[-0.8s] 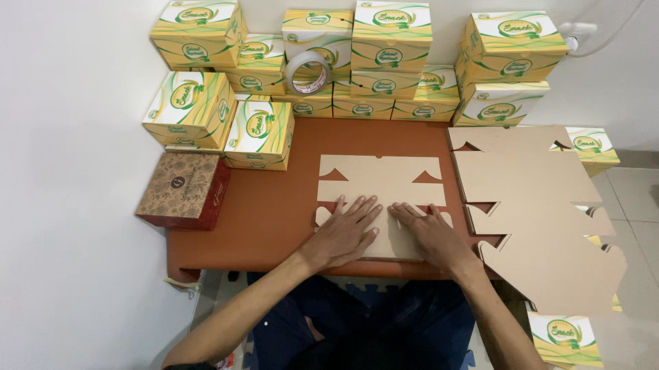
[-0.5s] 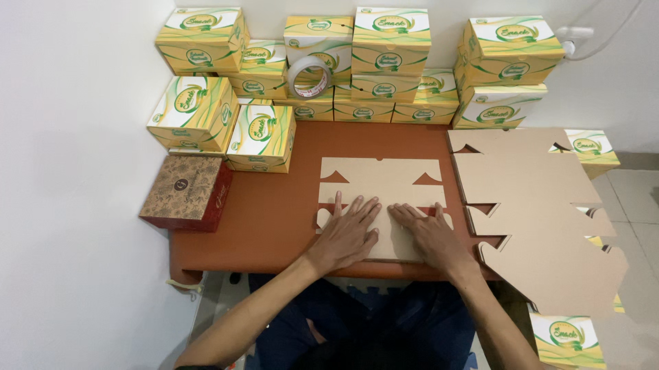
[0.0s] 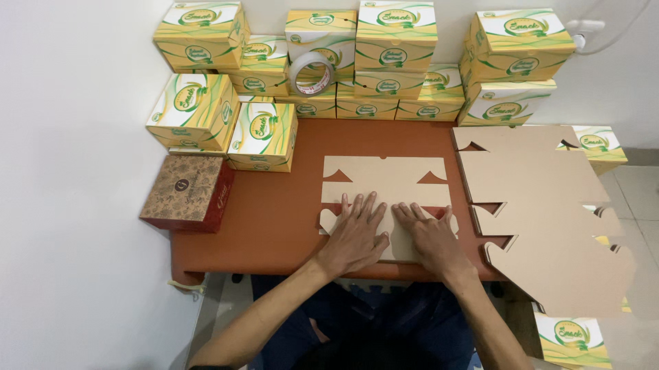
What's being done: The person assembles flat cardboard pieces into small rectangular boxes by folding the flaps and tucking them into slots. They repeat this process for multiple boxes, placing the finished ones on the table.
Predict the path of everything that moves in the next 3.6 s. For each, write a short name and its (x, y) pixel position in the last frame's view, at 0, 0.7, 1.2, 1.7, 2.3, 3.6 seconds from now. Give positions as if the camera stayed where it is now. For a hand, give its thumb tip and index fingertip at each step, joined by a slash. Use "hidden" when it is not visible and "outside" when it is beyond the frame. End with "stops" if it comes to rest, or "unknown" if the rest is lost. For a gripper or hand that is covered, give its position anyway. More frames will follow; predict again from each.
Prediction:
flat brown cardboard box blank: (387, 207) (378, 231) (367, 228) (385, 204) (385, 191) (380, 188)
left hand: (387, 237)/(386, 206) (365, 248)/(370, 228) (377, 256)/(364, 209) (365, 197)/(387, 184) (377, 199)/(387, 180) (380, 198)/(377, 163)
right hand: (426, 235)/(393, 209) (407, 235)/(386, 222) (398, 250)/(402, 228) (384, 266)/(385, 243) (406, 246)/(397, 228) (413, 237)/(450, 204)

